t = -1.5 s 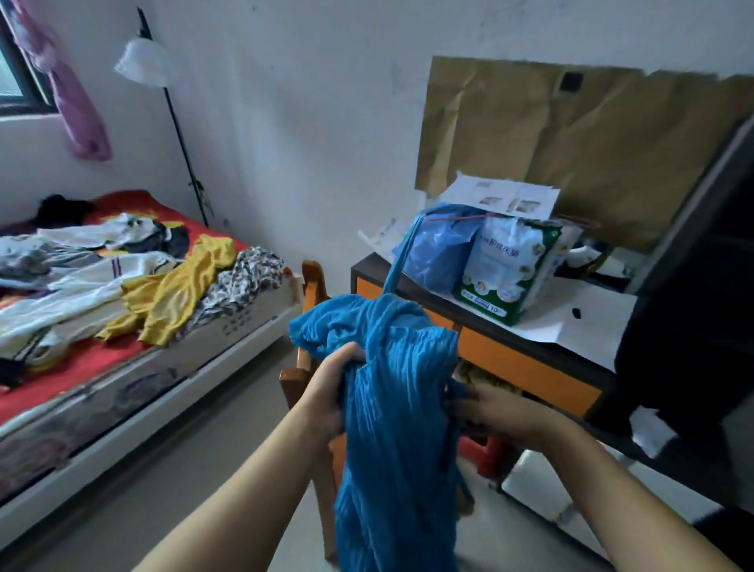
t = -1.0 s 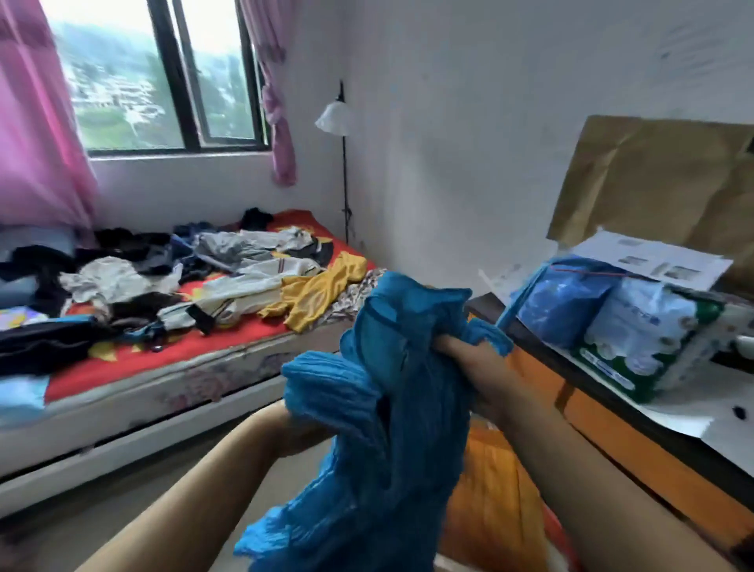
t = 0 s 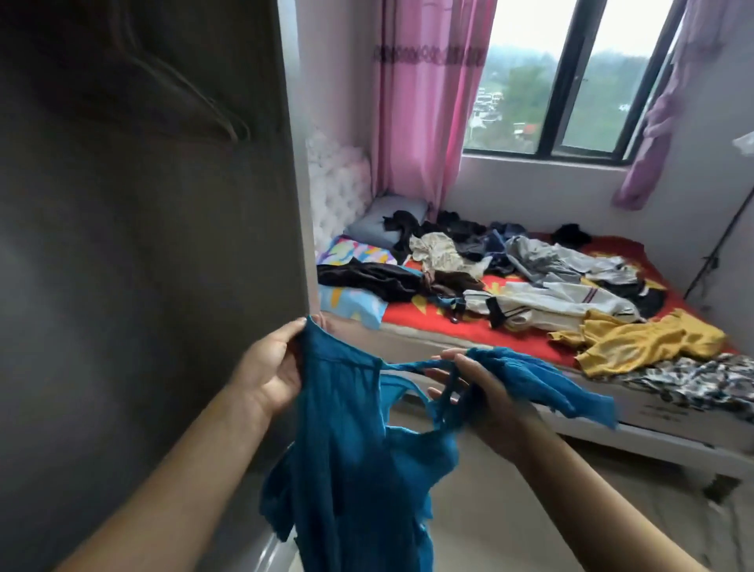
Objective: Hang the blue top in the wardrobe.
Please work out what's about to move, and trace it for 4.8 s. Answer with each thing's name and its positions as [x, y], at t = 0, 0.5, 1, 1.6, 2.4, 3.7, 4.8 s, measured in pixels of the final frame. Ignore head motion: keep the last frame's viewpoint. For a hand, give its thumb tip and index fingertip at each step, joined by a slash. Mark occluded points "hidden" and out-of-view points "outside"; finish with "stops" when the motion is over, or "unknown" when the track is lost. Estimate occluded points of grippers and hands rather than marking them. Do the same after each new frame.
blue top: [365, 454] [198, 368] [147, 297] [132, 292] [94, 321] [151, 317] [104, 305]
pink hanger: [124, 53] [124, 53] [124, 53] [102, 6] [142, 158] [112, 196] outside
left hand: [311, 319]/[322, 318] [130, 252]/[148, 247] [108, 195]/[126, 198] [67, 191]/[87, 191] outside/[18, 185] outside [77, 204]/[81, 211]
right hand: [452, 360]/[437, 357] [335, 378]/[320, 381] [182, 94]/[176, 81] [171, 70]/[165, 65] [143, 153]/[136, 192] [95, 206]/[126, 231] outside

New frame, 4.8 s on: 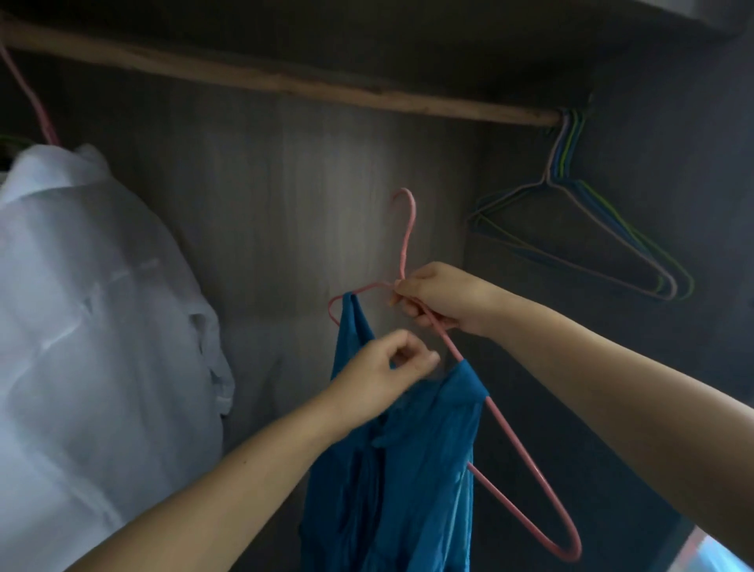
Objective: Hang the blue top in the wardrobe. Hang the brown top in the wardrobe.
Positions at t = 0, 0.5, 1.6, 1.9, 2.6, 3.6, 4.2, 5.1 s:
blue top: [401, 472] [260, 393] [113, 347] [113, 347] hidden hidden hidden hidden
pink hanger: [403, 282] [168, 161] [49, 135] hidden hidden hidden hidden hidden
left hand: [436, 355]/[435, 366] [213, 234]/[223, 224] [249, 242]/[253, 220] [420, 415]/[428, 386] outside outside outside outside
right hand: [394, 286]/[388, 303] [165, 157]/[165, 183] [279, 229]/[291, 193] [482, 440]/[483, 429] unknown

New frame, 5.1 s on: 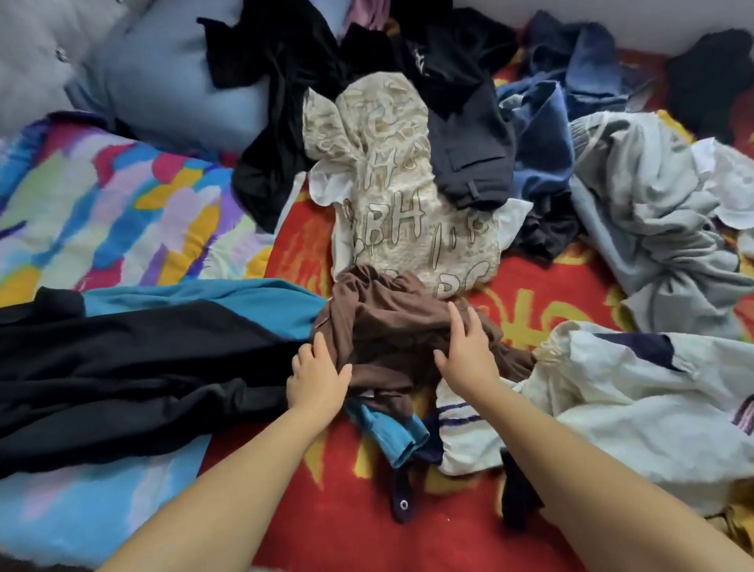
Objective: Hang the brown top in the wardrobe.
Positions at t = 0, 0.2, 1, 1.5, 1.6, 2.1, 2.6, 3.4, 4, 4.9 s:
brown top: [389, 330] [387, 336] [472, 257] [411, 517] hidden hidden hidden hidden hidden hidden
left hand: [348, 360]/[315, 329] [340, 364]/[318, 341] [385, 266]/[398, 252] unknown
right hand: [438, 348]/[450, 303] [433, 349]/[429, 341] [624, 172]/[616, 126] unknown

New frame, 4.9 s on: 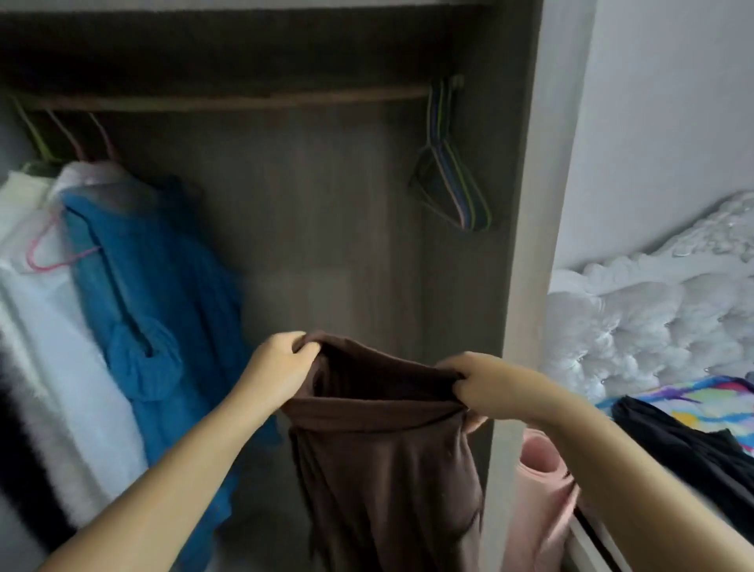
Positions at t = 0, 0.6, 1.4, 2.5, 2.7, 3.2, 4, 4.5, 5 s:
brown top: [389, 466] [284, 388] [301, 363] [278, 474] [289, 484] [269, 481] [205, 354] [148, 292] [117, 293]
pale pink hanger: [429, 144] [429, 144] [388, 144] [250, 363] [255, 379] [264, 424] [184, 205] [107, 129] [51, 153]
left hand: [313, 341]/[322, 359] [278, 302]/[279, 315] [285, 272]/[289, 285] [242, 332]/[251, 334] [250, 343]/[256, 343] [254, 334]/[253, 344] [210, 275]/[216, 247] [127, 177]/[136, 173] [55, 202]/[61, 205]
right hand: [469, 389]/[429, 404] [418, 164]/[412, 139] [384, 177]/[384, 165] [245, 353]/[240, 389] [253, 372]/[246, 409] [264, 416]/[253, 457] [190, 226]/[200, 208] [123, 152]/[131, 160] [55, 178]/[76, 179]

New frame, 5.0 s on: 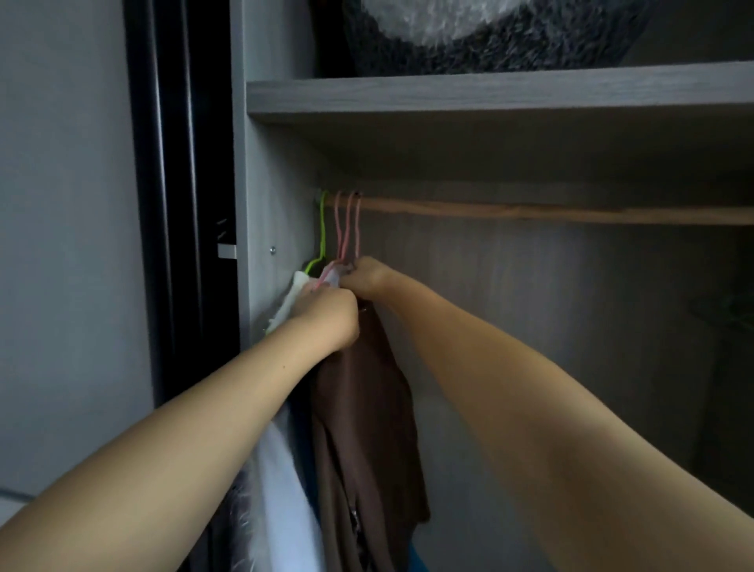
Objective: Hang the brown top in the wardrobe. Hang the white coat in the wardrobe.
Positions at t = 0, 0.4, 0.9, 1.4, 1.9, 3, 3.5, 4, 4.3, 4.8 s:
brown top: [368, 436] [357, 459] [401, 479] hidden hidden hidden hidden hidden hidden hidden
left hand: [342, 315]/[339, 316] [383, 307]/[384, 285] outside unknown
right hand: [338, 283]/[348, 283] [422, 283]/[441, 260] outside unknown

